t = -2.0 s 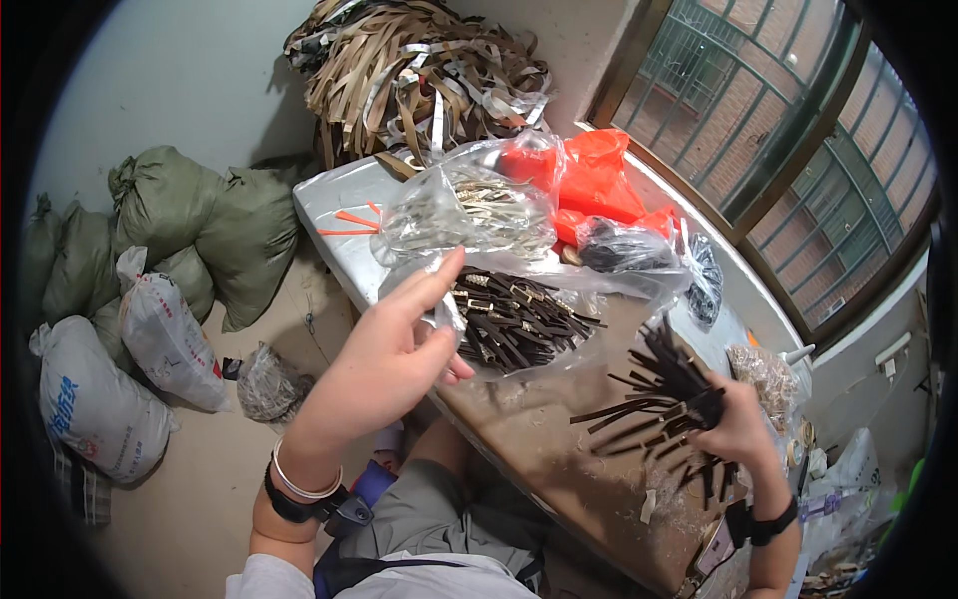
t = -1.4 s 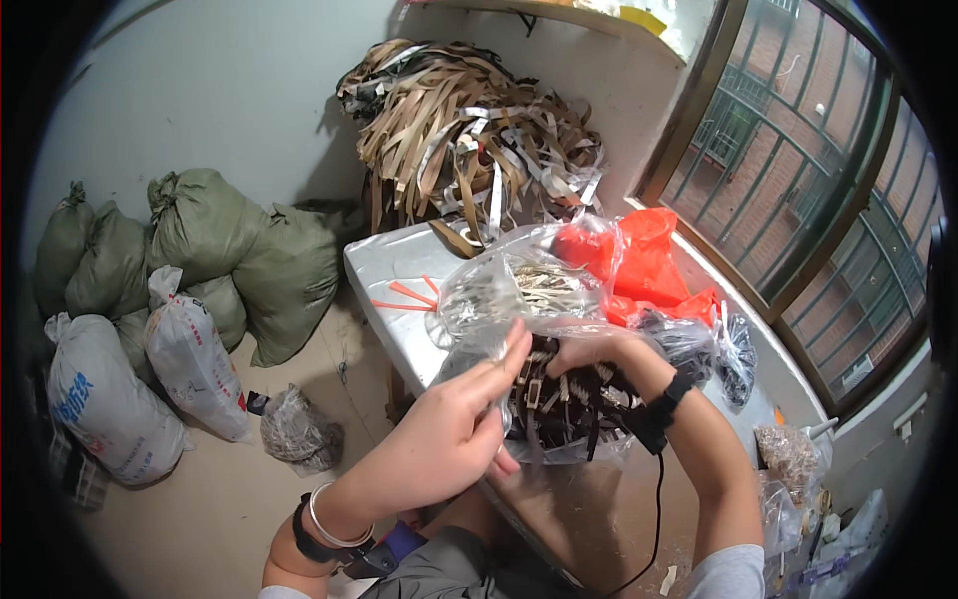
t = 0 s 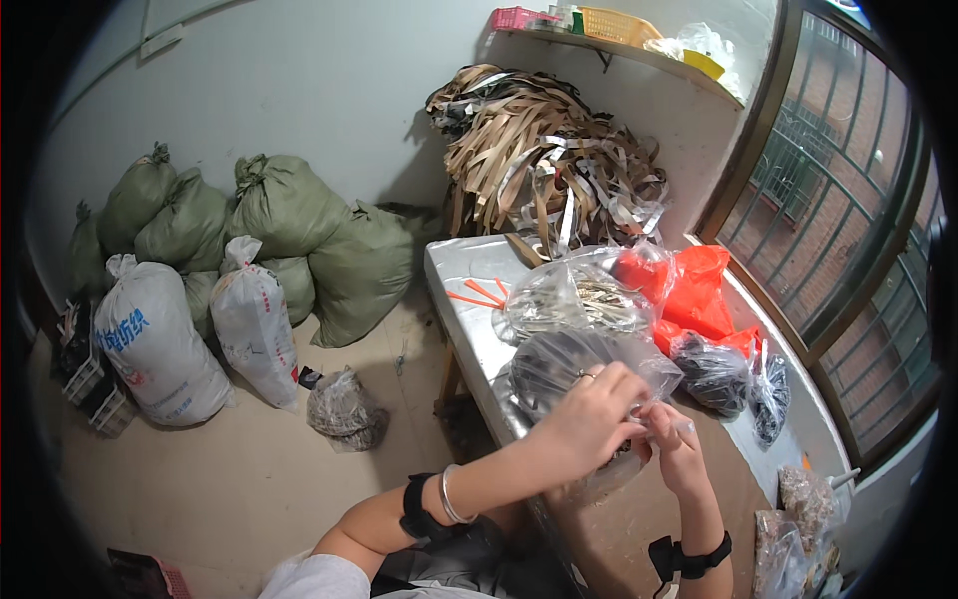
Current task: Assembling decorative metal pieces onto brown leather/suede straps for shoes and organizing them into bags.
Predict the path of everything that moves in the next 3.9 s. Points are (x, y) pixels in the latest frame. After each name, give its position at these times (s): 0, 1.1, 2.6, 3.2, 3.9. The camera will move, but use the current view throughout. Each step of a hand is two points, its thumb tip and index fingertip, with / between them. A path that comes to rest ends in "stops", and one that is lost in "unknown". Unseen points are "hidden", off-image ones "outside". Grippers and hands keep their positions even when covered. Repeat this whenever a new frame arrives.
clear bag of decorated dark straps: (569, 392) (597, 412) (576, 403) (577, 398) (355, 360)
left hand: (639, 420)/(642, 406) (590, 352)/(585, 356) (612, 389)/(621, 387) (612, 371)/(610, 369) (345, 313)/(340, 317)
right hand: (657, 409)/(631, 426) (645, 413)/(656, 423) (627, 394)/(635, 393) (620, 432)/(626, 424) (561, 507)/(560, 503)

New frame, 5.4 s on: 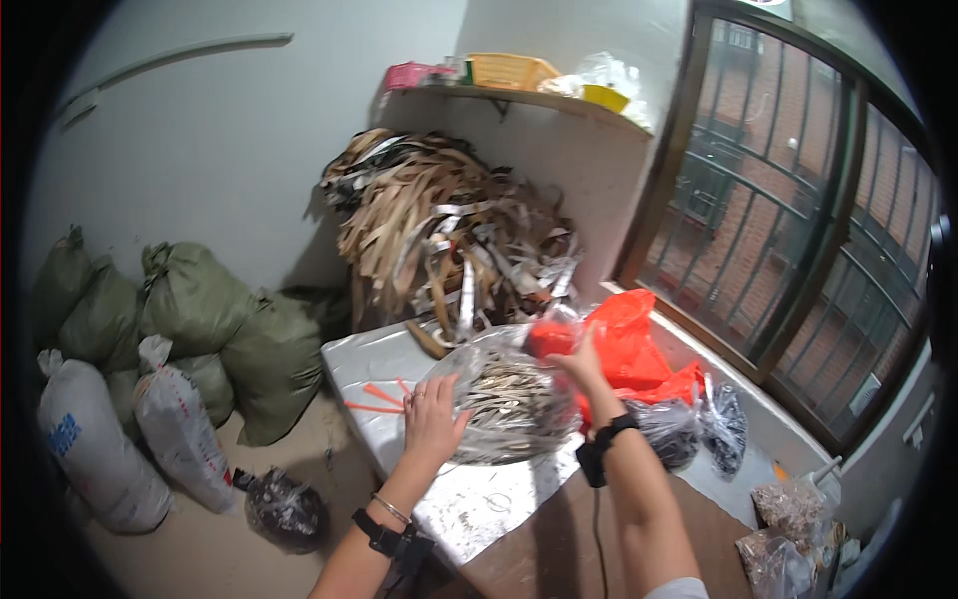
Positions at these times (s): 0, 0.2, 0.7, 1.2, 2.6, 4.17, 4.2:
clear bag of beige straps: (506, 400) (491, 405) (520, 426) (481, 461) (479, 441) (561, 447) (564, 445)
left hand: (464, 411)/(449, 377) (451, 418)/(443, 395) (454, 397)/(433, 377) (550, 430)/(558, 422) (517, 384)/(512, 401) (474, 411)/(479, 413) (472, 412)/(476, 414)
right hand: (550, 361)/(595, 322) (537, 365)/(543, 369) (625, 394)/(625, 391) (533, 454)/(528, 399) (554, 420)/(570, 425) (503, 422)/(509, 418) (503, 423)/(510, 419)

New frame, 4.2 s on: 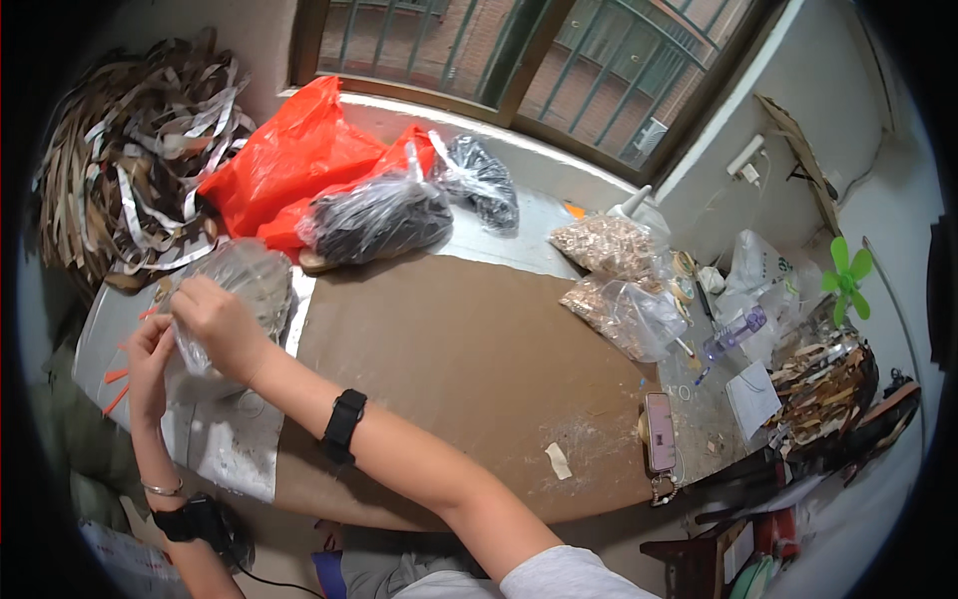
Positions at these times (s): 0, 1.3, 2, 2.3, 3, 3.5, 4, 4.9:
clear bag of beige straps: (237, 304) hidden (169, 548) (191, 540) (241, 580) stops
clear bag for plain dark straps: (379, 219) (379, 219) (379, 219) (379, 219) (396, 212) (431, 275) (478, 437) (463, 476)
bundle of plain dark brown straps: (379, 226) (379, 226) (379, 226) (379, 226) (398, 220) (435, 286) (478, 439) (472, 479)
right hand: (180, 321)/(181, 312) (345, 519)/(333, 517) (420, 532)/(417, 532) (435, 515)/(423, 495) (440, 183)/(436, 166) (440, 217)/(444, 230) (571, 360)/(546, 368) (620, 459)/(613, 450)

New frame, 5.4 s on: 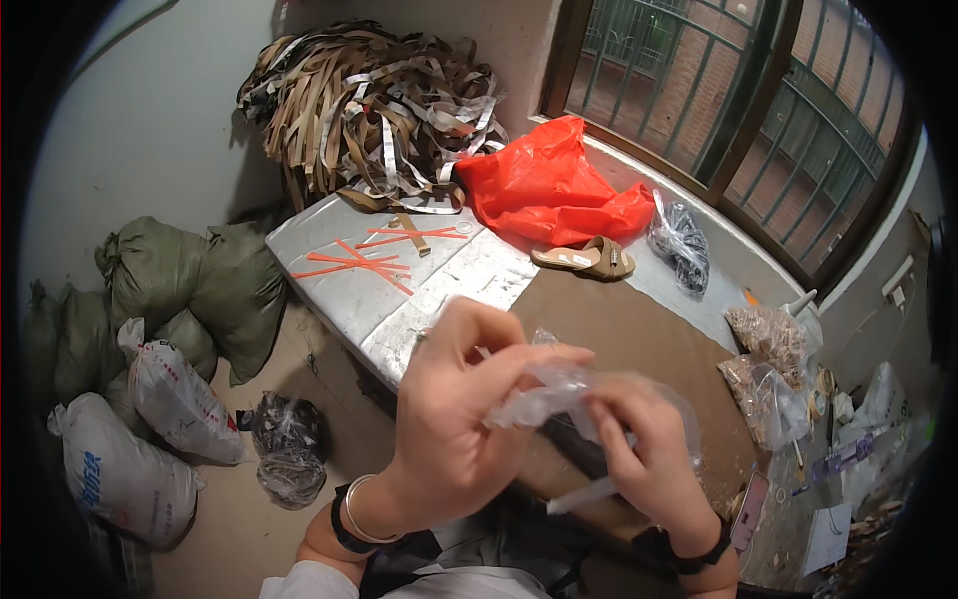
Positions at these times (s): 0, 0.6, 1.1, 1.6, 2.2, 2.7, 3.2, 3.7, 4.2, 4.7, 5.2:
clear bag for plain dark straps: (591, 422) (525, 448) (508, 430) (524, 386) (569, 339) (507, 294) (484, 293) stops
bundle of plain dark brown straps: (576, 434) (565, 431) (549, 415) (577, 416) (535, 380) (562, 300) (531, 308) (526, 320) stops
left hand: (543, 375)/(550, 357) (311, 561)/(341, 583) (313, 515)/(349, 522) (435, 247)/(482, 215) (497, 266)/(506, 268) (401, 272)/(404, 269) (505, 341)/(507, 297) (326, 264)/(329, 262) (387, 245)/(386, 244) (338, 282)/(332, 281) (309, 261)/(305, 260)
right hand: (593, 420)/(592, 392) (563, 493)/(595, 432) (571, 461)/(573, 376) (558, 420)/(561, 377) (560, 389)/(539, 384) (590, 279)/(573, 270) (555, 291)/(541, 289) (625, 409)/(622, 388) (588, 471)/(585, 454) (585, 483)/(574, 472) (608, 472)/(604, 457)

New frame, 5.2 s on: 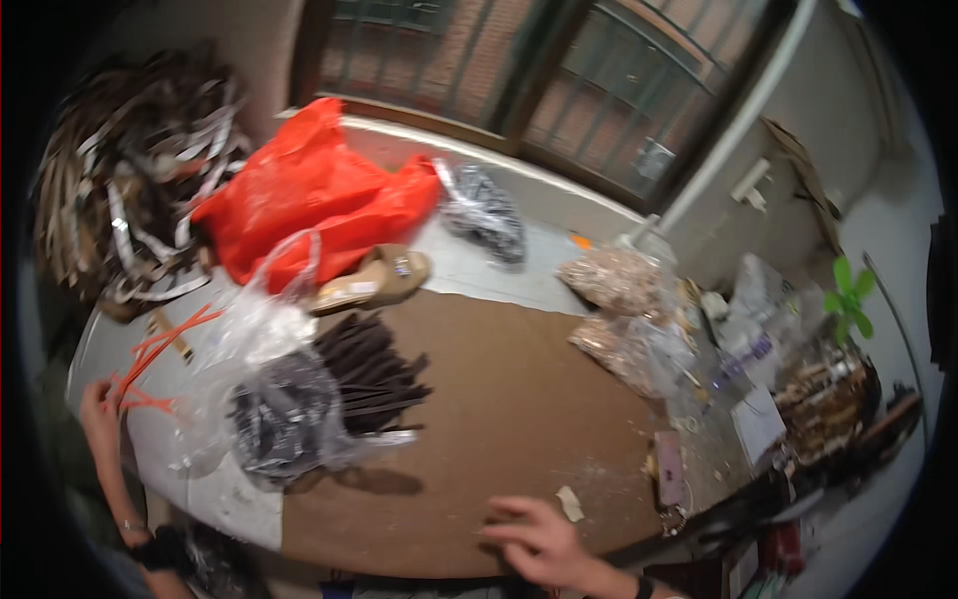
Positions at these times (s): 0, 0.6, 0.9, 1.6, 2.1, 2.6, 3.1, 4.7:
clear bag of gold metal pieces: (632, 350) (633, 348) (655, 341) (502, 475) (508, 483) (518, 496) (536, 490) (506, 481)
handful of gold metal pieces: hidden hidden hidden hidden hidden (593, 480) (598, 408) (641, 381)
left hand: (114, 393)/(111, 393) (350, 566)/(352, 551) (412, 568)/(417, 554) (476, 526)/(458, 492) (486, 507)/(478, 488) (450, 510)/(444, 486) (522, 510)/(532, 489) (450, 519)/(452, 511)
right hand: (517, 531)/(504, 521) (647, 322)/(646, 327) (669, 271)/(663, 277) (514, 466)/(487, 432) (512, 503)/(498, 478) (582, 479)/(574, 469) (616, 397)/(600, 392) (646, 357)/(642, 359)

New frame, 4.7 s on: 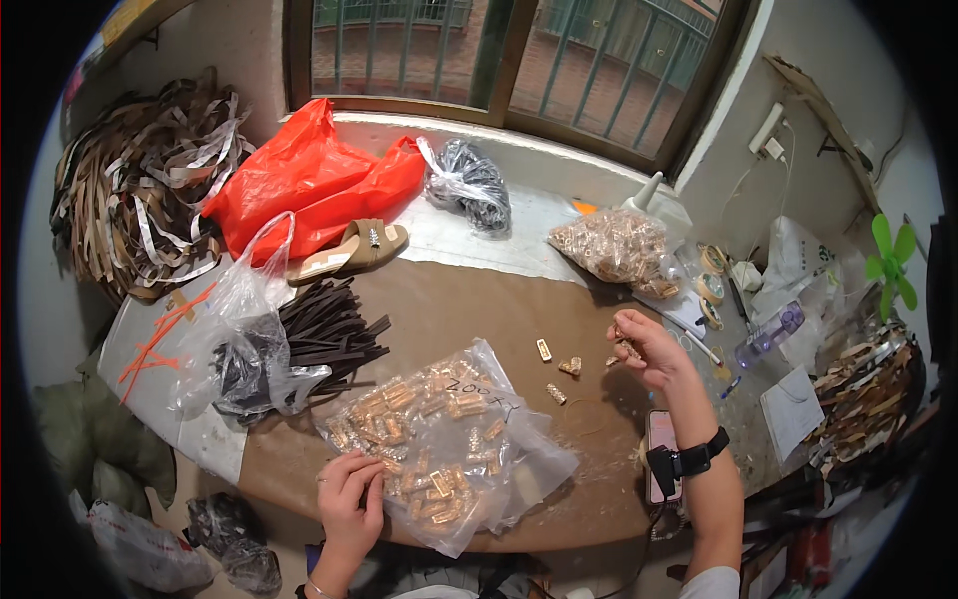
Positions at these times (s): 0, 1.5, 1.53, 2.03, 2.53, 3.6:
handful of gold metal pieces: (618, 347) (540, 371) stops
right hand: (618, 318)/(614, 321) (559, 439)/(545, 438) (545, 458)/(532, 454) (440, 454)/(439, 395) (479, 435)/(478, 419) (510, 472)/(503, 450)

